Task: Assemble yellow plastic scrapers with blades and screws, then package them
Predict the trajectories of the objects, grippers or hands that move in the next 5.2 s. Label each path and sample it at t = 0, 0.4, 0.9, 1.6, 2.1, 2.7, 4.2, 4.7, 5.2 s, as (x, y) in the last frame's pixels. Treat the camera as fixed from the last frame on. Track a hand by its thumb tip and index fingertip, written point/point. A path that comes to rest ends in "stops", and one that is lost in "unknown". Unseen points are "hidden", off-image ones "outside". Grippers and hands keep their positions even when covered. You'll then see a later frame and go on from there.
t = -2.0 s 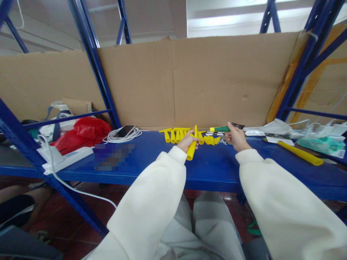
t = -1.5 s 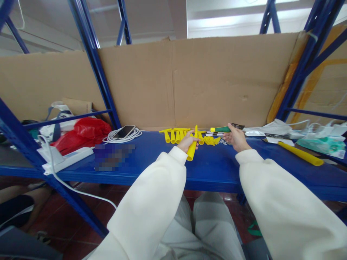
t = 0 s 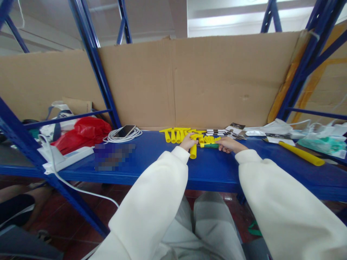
assembled yellow scraper: (194, 147) (192, 146) (193, 147) (192, 148) (193, 148) (191, 142) (194, 137) (202, 142) (203, 142)
black and white packaging card: (235, 128) (235, 128) (235, 128) (235, 128) (235, 123) (223, 119) (201, 134) (201, 133) (195, 130)
left hand: (198, 142)/(195, 132) (197, 141)/(195, 135) (196, 140)/(197, 136) (195, 141)/(195, 137) (196, 142)/(194, 135) (193, 134)/(189, 129) (187, 130)/(182, 128) (198, 131)/(191, 127) (194, 125)/(193, 127)
right hand: (214, 143)/(217, 145) (223, 140)/(224, 139) (230, 134)/(234, 130) (230, 135)/(234, 131) (236, 128)/(241, 124) (225, 126)/(229, 125) (209, 139)/(212, 139) (208, 137)/(212, 137) (201, 127)/(206, 129)

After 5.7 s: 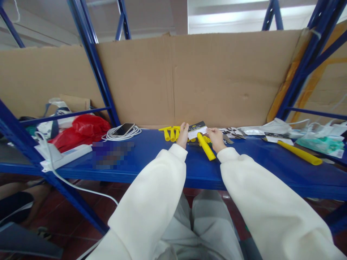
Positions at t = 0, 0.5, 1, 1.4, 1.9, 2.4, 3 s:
black and white packaging card: (197, 130) (200, 128) (203, 126) (202, 124) (200, 123) (199, 124) (197, 128)
left hand: (188, 121)/(186, 121) (195, 130)/(189, 122) (198, 133)/(197, 131) (198, 133)/(196, 126) (199, 134)/(197, 125) (197, 135)/(197, 125) (198, 137)/(196, 127)
right hand: (205, 128)/(208, 131) (209, 127)/(214, 130) (211, 126)/(216, 130) (209, 125)/(212, 127) (206, 128)/(209, 127) (199, 132)/(205, 129) (198, 137)/(199, 134)

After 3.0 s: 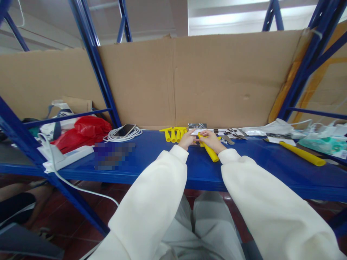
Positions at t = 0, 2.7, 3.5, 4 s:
assembled yellow scraper: (206, 146) (313, 153) stops
black and white packaging card: (197, 129) (281, 135) stops
left hand: (199, 138)/(196, 128) (198, 141)/(193, 126) (194, 137)/(196, 132) (193, 138)/(198, 135)
right hand: (199, 138)/(200, 135) (283, 144)/(281, 142) (280, 142)/(275, 145) (282, 145)/(277, 145)

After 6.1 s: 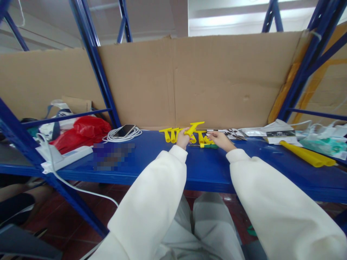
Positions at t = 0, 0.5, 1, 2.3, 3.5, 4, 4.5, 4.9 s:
yellow T-shaped scraper handle: (191, 130) (205, 134) (210, 134) (199, 134) (196, 138) stops
left hand: (191, 134)/(188, 127) (199, 144)/(202, 131) (203, 141)/(205, 133) (195, 141)/(199, 132) (194, 141)/(199, 135) (197, 141)/(200, 135) stops
right hand: (208, 136)/(205, 134) (211, 128)/(209, 124) (212, 129)/(210, 123) (206, 133)/(203, 127) (217, 132)/(215, 132) (225, 138)/(232, 138) unknown

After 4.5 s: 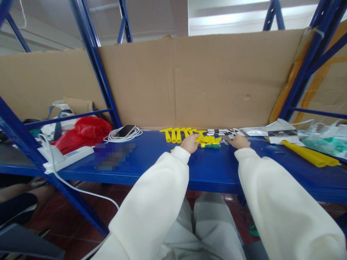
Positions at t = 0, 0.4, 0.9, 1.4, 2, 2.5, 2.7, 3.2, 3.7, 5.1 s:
metal scraper blade: (227, 139) (228, 139) (227, 137) (202, 134) (204, 134) (203, 135) (204, 135) (208, 138) (212, 140) (209, 141)
left hand: (197, 142)/(201, 135) (198, 142)/(201, 135) (197, 142)/(200, 135) (197, 142)/(200, 135) (196, 140)/(200, 133) (196, 141)/(201, 133) (197, 141)/(203, 134) (199, 143)/(207, 138) (202, 145)/(210, 138) (199, 144)/(206, 138)

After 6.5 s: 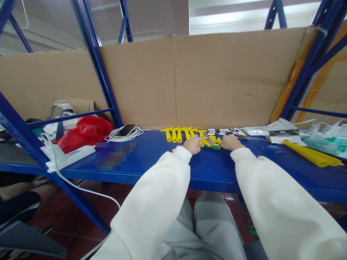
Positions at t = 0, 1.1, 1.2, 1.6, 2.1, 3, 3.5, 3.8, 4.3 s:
small yellow blade clamp plate: (219, 141) (223, 133) (224, 131) (219, 136) (215, 133) (210, 138) (207, 139) stops
right hand: (219, 143)/(221, 141) (226, 131)/(225, 131) (227, 129)/(225, 129) (219, 134)/(219, 132) (215, 133)/(212, 132) (208, 136)/(211, 137) unknown

